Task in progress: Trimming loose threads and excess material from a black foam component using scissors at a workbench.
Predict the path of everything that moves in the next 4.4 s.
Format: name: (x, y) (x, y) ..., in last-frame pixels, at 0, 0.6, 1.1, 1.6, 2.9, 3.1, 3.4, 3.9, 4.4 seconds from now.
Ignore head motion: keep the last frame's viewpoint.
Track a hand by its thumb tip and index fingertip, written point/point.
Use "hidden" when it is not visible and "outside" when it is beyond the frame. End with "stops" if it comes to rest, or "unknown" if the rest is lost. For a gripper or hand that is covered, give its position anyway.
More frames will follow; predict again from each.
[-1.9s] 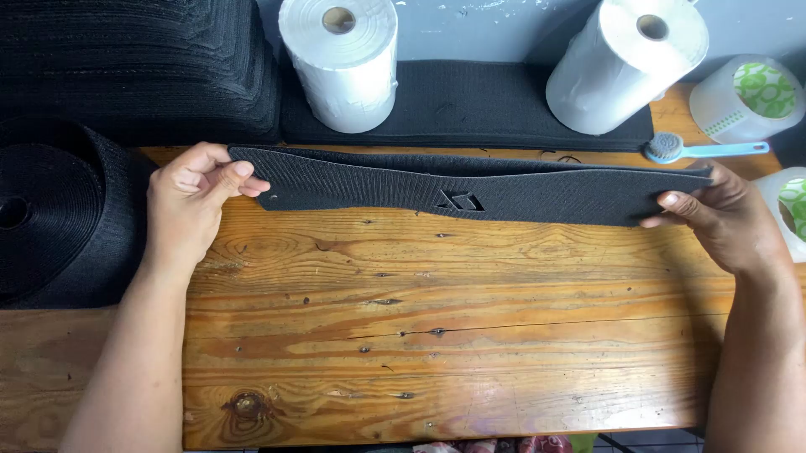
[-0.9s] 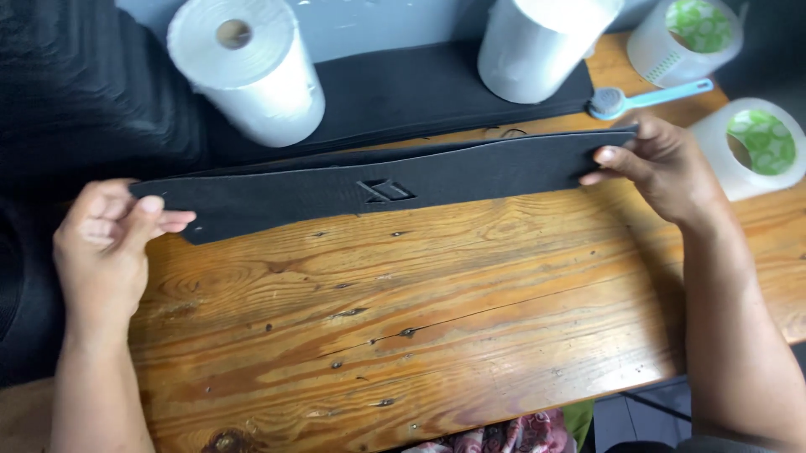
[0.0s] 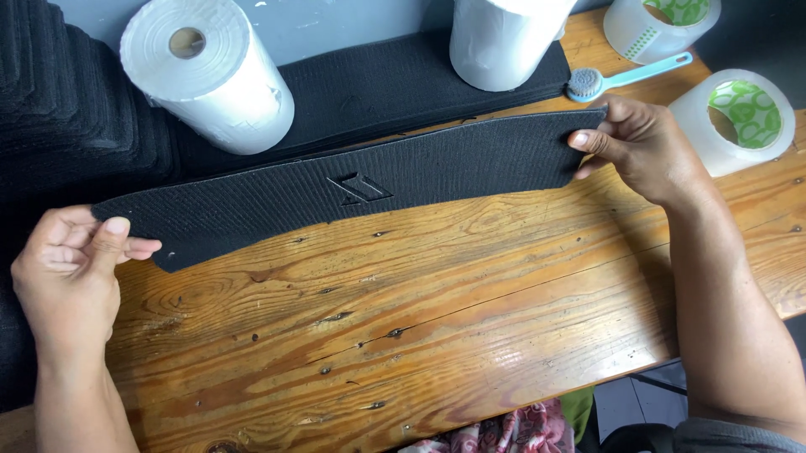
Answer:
black foam strips with cut-out logo: (359, 185) (361, 193) (369, 186) (376, 178) (377, 183) (377, 183) (379, 191) (379, 267) (337, 297)
left hand: (120, 217)/(103, 232) (125, 220)/(107, 226) (131, 219)/(114, 225) (141, 219)/(124, 224) (134, 216)/(126, 231) (133, 216)/(125, 229) (131, 228)/(123, 240) (172, 321)/(163, 331) (252, 307)/(226, 251)
right hand: (572, 138)/(577, 139) (568, 142)/(574, 146) (585, 139)/(591, 140) (593, 128)/(598, 118) (597, 135)/(599, 123) (598, 134)/(597, 121) (602, 137)/(605, 126) (553, 186)/(589, 193) (505, 209)/(540, 209)

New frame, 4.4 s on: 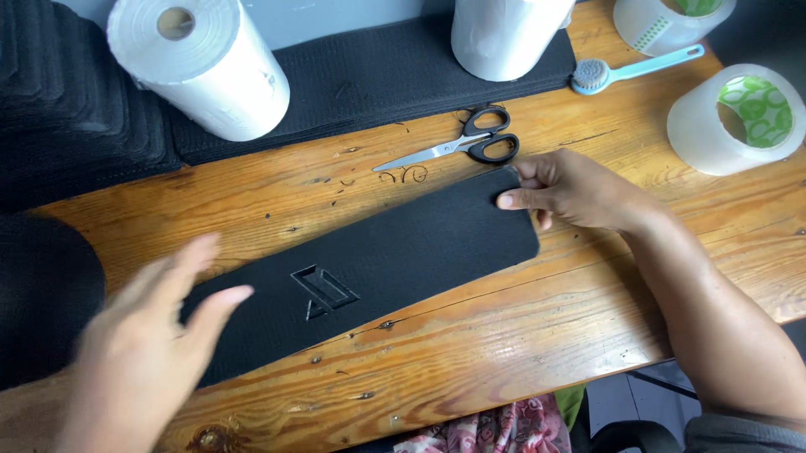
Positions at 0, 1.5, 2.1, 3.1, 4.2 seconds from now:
black foam strips with cut-out logo: (327, 288) (253, 319) (245, 324) stops
left hand: (240, 296)/(215, 239) (336, 199)/(306, 223) (329, 195)/(313, 207) stops
right hand: (501, 204)/(536, 205) (413, 190)/(420, 221) (409, 212)/(410, 218) (411, 194)/(418, 226) (412, 208)/(420, 226)

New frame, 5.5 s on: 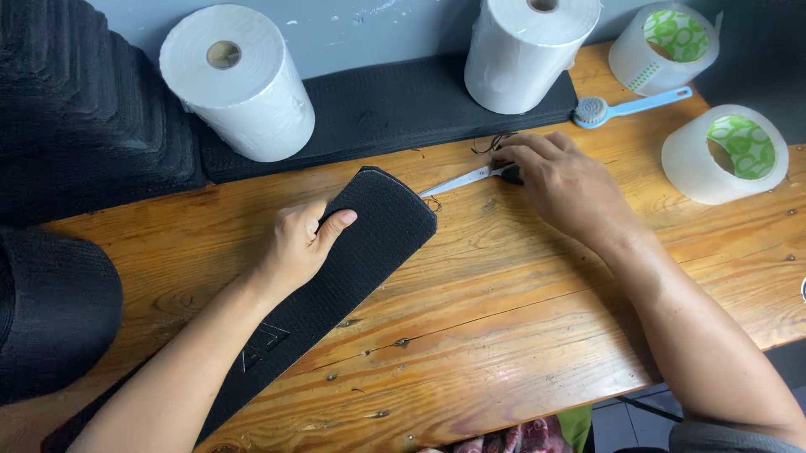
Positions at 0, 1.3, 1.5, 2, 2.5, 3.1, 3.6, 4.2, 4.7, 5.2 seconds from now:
black foam strips with cut-out logo: (268, 341) (264, 344) (266, 343) (264, 344) (264, 342) (264, 343) (264, 343) (263, 343) (274, 354) (322, 335)
black-handled scissors: (489, 171) (481, 187) (463, 184) (463, 184) (463, 184) (463, 184) (483, 184) (479, 204) (494, 191) (578, 211)
left hand: (352, 210)/(314, 237) (350, 212)/(313, 240) (352, 214)/(315, 238) (353, 208)/(317, 240) (351, 208)/(319, 239) (359, 223)/(316, 240) (360, 220)/(317, 236) (362, 217)/(328, 234) (380, 240)/(341, 251) (445, 242)/(408, 234)
right hand: (522, 170)/(503, 157) (514, 205)/(520, 186) (470, 200)/(470, 192) (425, 227)/(440, 248) (425, 225)/(440, 246) (450, 219)/(449, 207) (522, 216)/(533, 186) (509, 224)/(519, 202) (529, 203)/(555, 194) (466, 233)/(486, 250)

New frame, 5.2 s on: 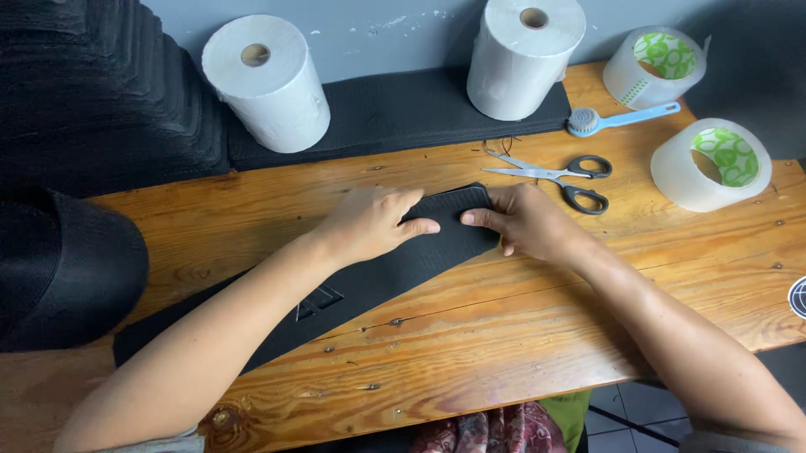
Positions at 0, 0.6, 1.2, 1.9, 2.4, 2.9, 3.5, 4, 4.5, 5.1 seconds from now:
black foam strips with cut-out logo: (320, 302) (439, 215) (436, 195) (439, 194) (439, 189) (447, 191) (446, 191) (441, 187) stops
left hand: (437, 225)/(405, 217) (272, 266)/(273, 222) (235, 224)/(210, 237) (234, 224)/(224, 231) (237, 228)/(219, 236) (243, 231)/(226, 238) (241, 230)/(228, 240) (241, 222)/(222, 235) (243, 222)/(225, 232) (243, 226)/(232, 246)
right hand: (456, 218)/(474, 234) (610, 164)/(610, 167) (627, 170)/(617, 157) (623, 164)/(611, 148) (621, 159)/(616, 162) (629, 159)/(623, 162) (624, 156)/(619, 148) (622, 155)/(619, 152) (621, 154)/(621, 153) (622, 156)/(618, 145)

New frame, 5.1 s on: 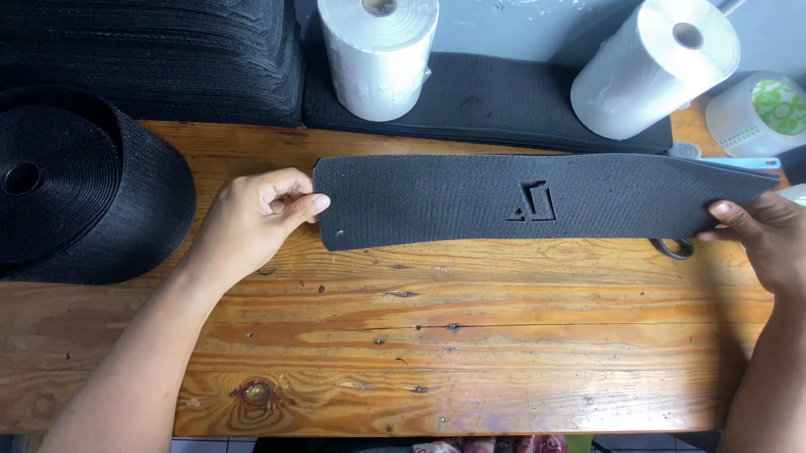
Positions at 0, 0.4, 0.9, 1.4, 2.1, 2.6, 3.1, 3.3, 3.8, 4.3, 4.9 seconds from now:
left hand: (326, 200)/(310, 218) (327, 201)/(310, 215) (327, 211)/(313, 223) (323, 203)/(308, 218) (326, 205)/(312, 217) (325, 206)/(315, 224) (327, 210)/(318, 225) (325, 209)/(315, 224) (325, 211)/(313, 223) (325, 200)/(326, 174) (323, 194)/(321, 191)

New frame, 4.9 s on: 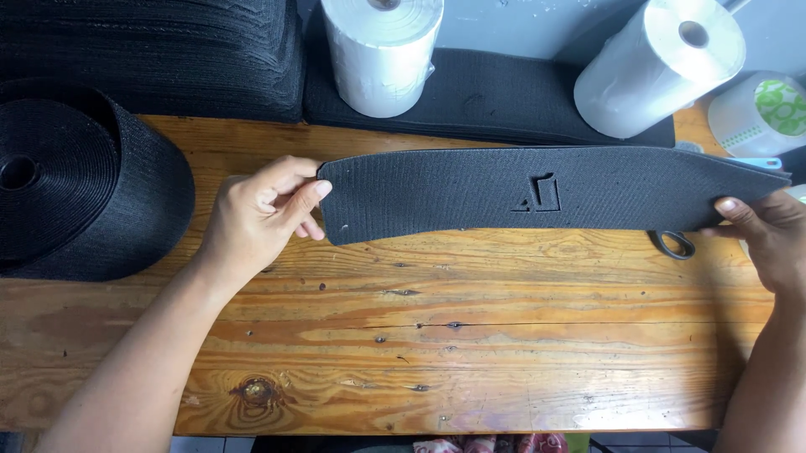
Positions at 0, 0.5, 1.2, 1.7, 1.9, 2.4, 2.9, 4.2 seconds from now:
black foam strips with cut-out logo: (539, 190) (530, 193) (502, 204) (456, 231) (439, 238) (443, 237) (430, 264) (370, 322)
left hand: (325, 190)/(323, 187) (318, 185)/(315, 186) (288, 192)/(282, 185) (248, 216)/(238, 216) (225, 219)/(221, 215) (228, 221)/(227, 222) (203, 263)/(204, 254) (489, 229)/(467, 243)
right hand: (723, 202)/(719, 182) (716, 204)/(711, 196) (682, 221)/(718, 244) (639, 243)/(641, 251) (644, 250)/(626, 258) (650, 246)/(629, 249) (640, 258)/(635, 273) (509, 259)/(538, 283)

